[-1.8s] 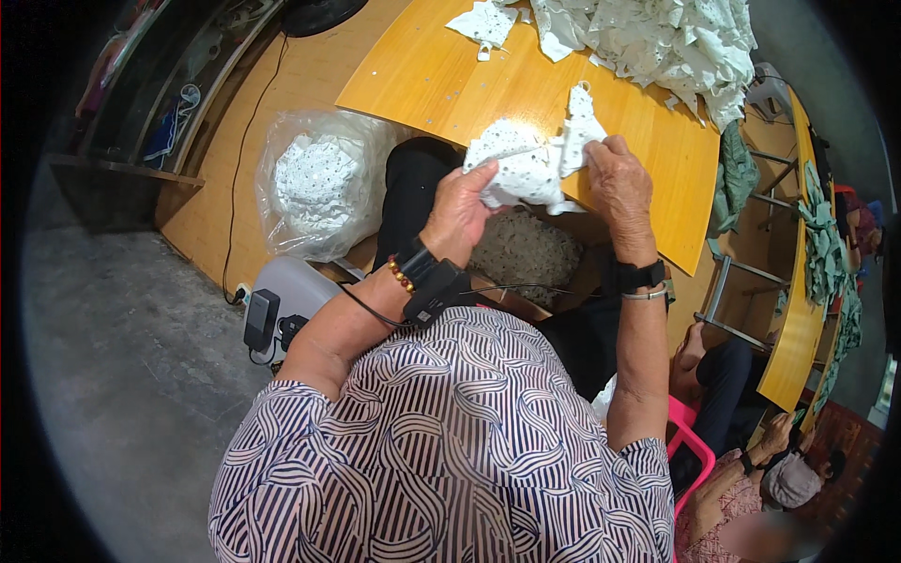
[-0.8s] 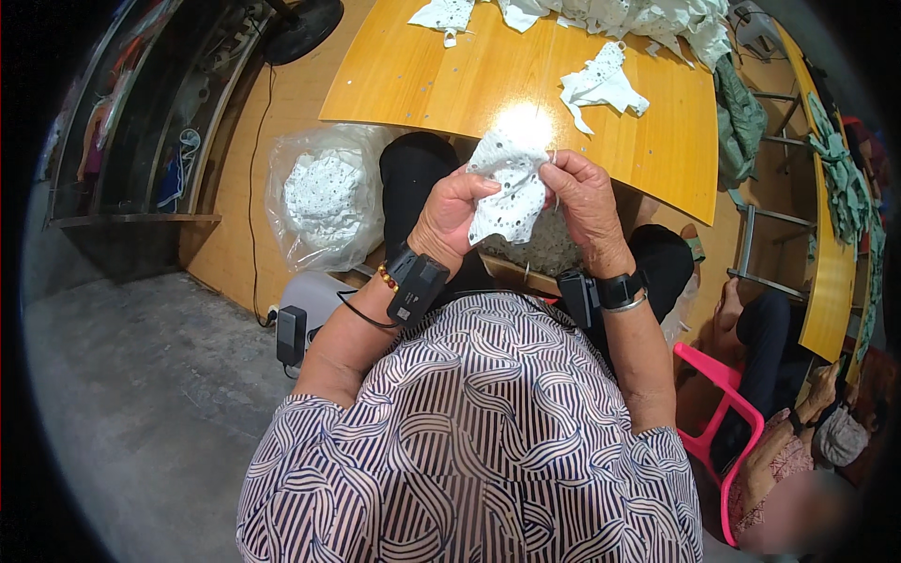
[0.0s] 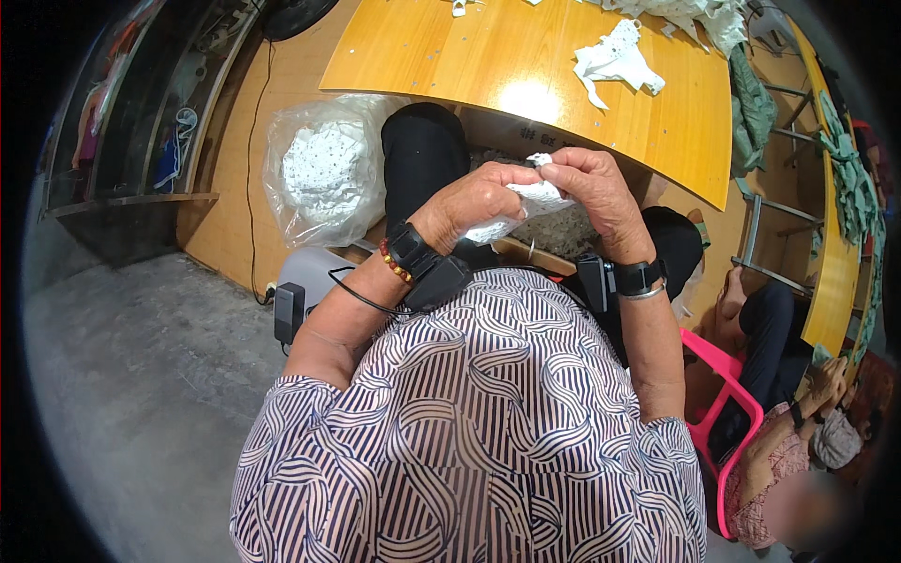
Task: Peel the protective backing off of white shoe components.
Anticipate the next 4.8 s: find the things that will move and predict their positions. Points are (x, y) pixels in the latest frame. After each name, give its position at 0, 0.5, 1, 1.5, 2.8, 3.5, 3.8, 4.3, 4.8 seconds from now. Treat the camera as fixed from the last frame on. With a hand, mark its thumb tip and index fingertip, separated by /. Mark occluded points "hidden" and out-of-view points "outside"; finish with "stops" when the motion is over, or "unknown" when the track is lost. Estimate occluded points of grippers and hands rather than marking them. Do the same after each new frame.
white speckled fabric piece: (524, 201) (528, 202) (531, 205) (515, 166) (533, 162) (503, 216) (506, 204) (490, 179) (375, 140)
left hand: (520, 216)/(553, 197) (519, 217)/(558, 190) (517, 217)/(544, 200) (510, 164)/(529, 140) (488, 154)/(492, 132) (536, 186)/(542, 188) (511, 157)/(523, 161) (468, 119)/(489, 127) (329, 113)/(348, 105)
right hand: (553, 164)/(545, 179) (569, 155)/(551, 175) (553, 181)/(550, 180) (556, 177)/(540, 175) (564, 153)/(547, 141) (553, 172)/(541, 167) (559, 185)/(553, 170) (517, 208)/(511, 195) (567, 199)/(565, 179)

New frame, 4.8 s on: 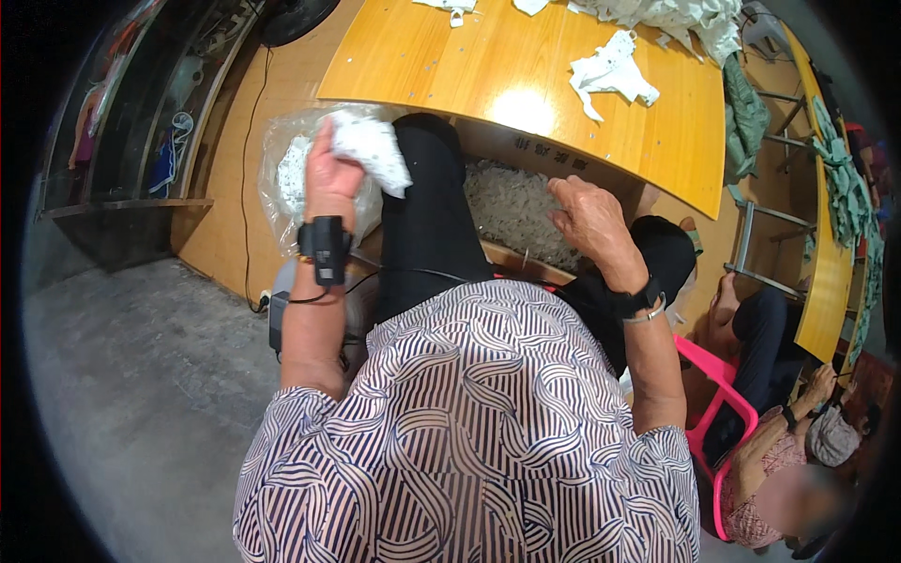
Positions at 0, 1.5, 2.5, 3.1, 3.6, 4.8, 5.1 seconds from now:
white speckled fabric piece: (611, 72) (632, 88) (639, 140) (548, 62) (546, 64) (519, 61) (549, 118)
white speckled fabric piece: hidden (660, 89) (660, 150) (617, 125) (563, 133) (633, 96) (633, 96)
left hand: (324, 122)/(343, 114) (574, 88)/(572, 71) (599, 120)/(611, 135) (508, 47)/(535, 50) (504, 47)/(536, 49) (488, 57)/(530, 59) (508, 102)/(541, 96)
right hand: (561, 208)/(558, 189) (700, 78)/(690, 67) (698, 149)/(695, 137) (657, 175)/(655, 168) (576, 113)/(591, 107) (578, 107)/(576, 111) (585, 95)/(578, 94)

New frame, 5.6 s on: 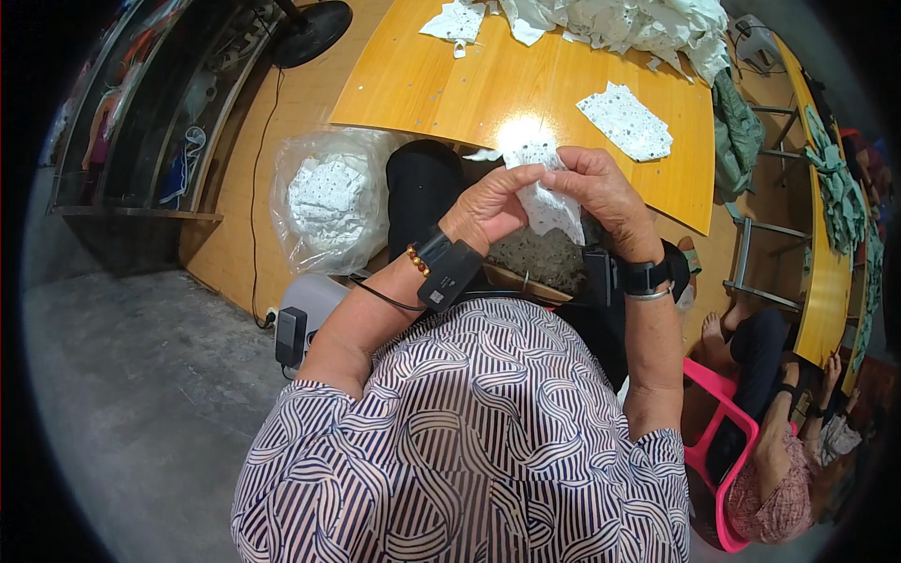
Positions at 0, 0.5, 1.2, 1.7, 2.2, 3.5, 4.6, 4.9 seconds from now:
white speckled fabric piece: (546, 193) (538, 197) (524, 203) (521, 225) (527, 232) (561, 220) (511, 204) (350, 155)
left hand: (533, 164)/(552, 157) (537, 165)/(554, 161) (540, 200)/(546, 176) (537, 196)/(545, 198) (533, 202)/(546, 201) (520, 223)/(542, 181) (483, 190)/(490, 174) (323, 158)/(332, 148)
right hand: (548, 175)/(540, 173) (568, 169)/(557, 161) (563, 219)/(566, 204) (561, 214)/(560, 210) (561, 215)/(568, 206) (586, 209)/(579, 194) (563, 205)/(557, 193) (605, 176)/(601, 166)

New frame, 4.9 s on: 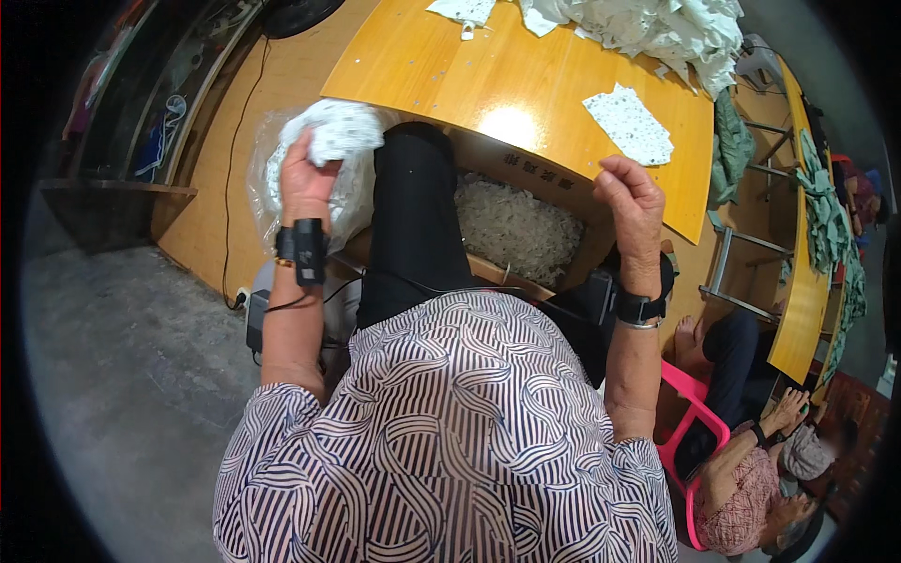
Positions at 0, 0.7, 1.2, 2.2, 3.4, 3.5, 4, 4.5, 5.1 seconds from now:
white speckled fabric piece: (629, 125) (553, 142) (541, 185) (524, 225) (469, 203) (420, 179) hidden hidden hidden
white fabric piece with small tab: (462, 10) (462, 10) (462, 10) (462, 10) (462, 10) (462, 10) (462, 10) (493, 40) (565, 161)
left hand: (309, 132)/(319, 122) (475, 176)/(506, 179) (521, 171)/(537, 153) (533, 222)/(543, 174) (463, 163)/(473, 157) (404, 141)/(413, 131) (311, 190)/(316, 193) (365, 149)/(378, 134) (513, 140)/(504, 119)
right hand: (605, 177)/(602, 166) (592, 162)/(594, 157) (570, 219)/(555, 208) (531, 205)/(520, 205) (536, 222)/(535, 206) (532, 223)/(531, 219) (518, 48)/(521, 43) (541, 49)/(537, 47) (596, 128)/(582, 121)

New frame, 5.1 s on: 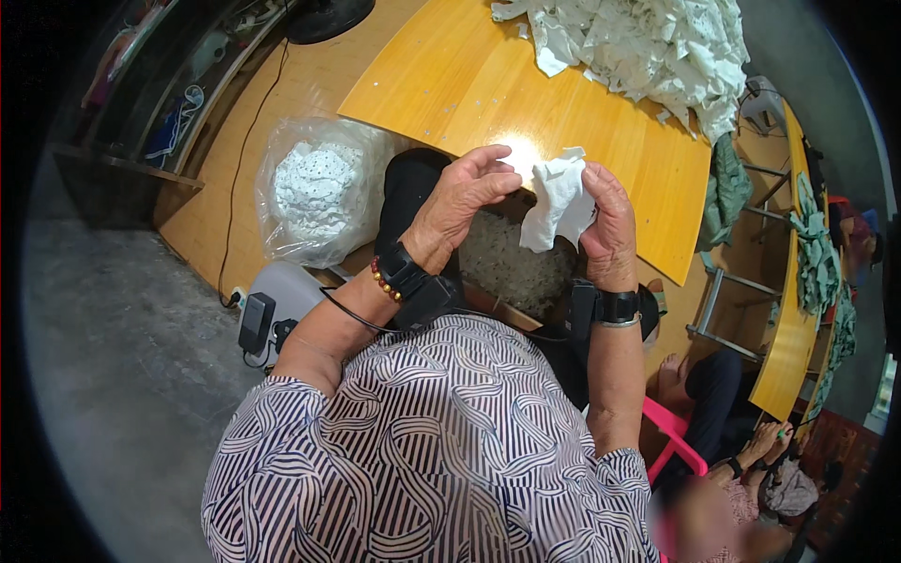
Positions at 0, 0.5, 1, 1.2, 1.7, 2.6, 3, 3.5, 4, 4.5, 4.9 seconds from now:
white fabric piece with small tab: (558, 201) (519, 248) (494, 249) (500, 253) (492, 251) (494, 228) (504, 231) (386, 161) hidden hidden hidden
white speckled fabric piece: hidden hidden hidden hidden hidden hidden hidden (559, 49) (559, 49) (553, 52) (536, 99)
cluster of white speckled fabric pieces: hidden hidden hidden hidden hidden hidden hidden hidden hidden (519, 2) (531, 36)
left hand: (513, 177)/(507, 155) (527, 231)/(535, 216) (498, 242)/(522, 225) (497, 243)/(519, 229) (483, 228)/(510, 218) (474, 184)/(501, 191) (473, 202)/(489, 200) (348, 147)/(368, 141) (318, 176)/(322, 174) (349, 154)/(359, 148) (463, 192)/(481, 189)
right hand: (592, 170)/(579, 162) (544, 208)/(533, 203) (552, 214)/(529, 215) (533, 220)/(518, 220) (535, 231)/(518, 225) (526, 231)/(515, 227) (553, 219)/(548, 214) (555, 219)/(548, 210) (595, 144)/(593, 134) (551, 86)/(559, 74) (537, 148)/(546, 149)

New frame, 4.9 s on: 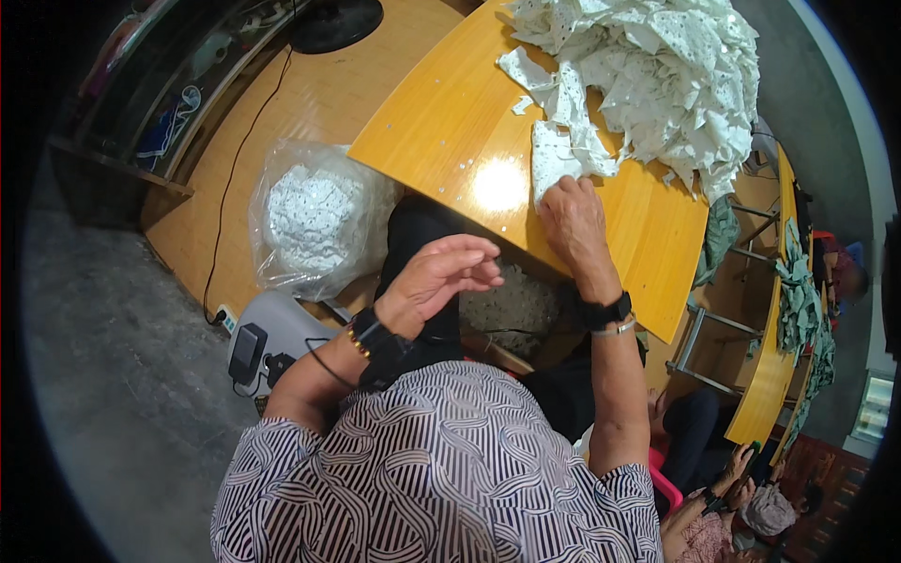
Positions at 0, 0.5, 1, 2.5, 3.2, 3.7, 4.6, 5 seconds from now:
white speckled fabric piece: (553, 158) (546, 188) (517, 248) (491, 283) (470, 282) (416, 257) hidden hidden
cluster of white speckled fabric pieces: (556, 90) (562, 112) (549, 138) stops
small white speckled fabric piece: (594, 155) (634, 232) stops
left hand: (474, 252)/(490, 249) (491, 242)/(509, 239) (507, 213)/(517, 209) (476, 232)/(504, 243) (457, 230)/(488, 248) (397, 225)/(417, 214) (325, 218)/(333, 213) (430, 211)/(454, 203)
right hand: (546, 205)/(554, 206) (540, 223)/(548, 220) (542, 259)/(545, 246) (532, 259)/(537, 258) (546, 291)/(548, 288) (552, 269)/(560, 254) (588, 151)/(594, 141) (601, 155)/(603, 146)

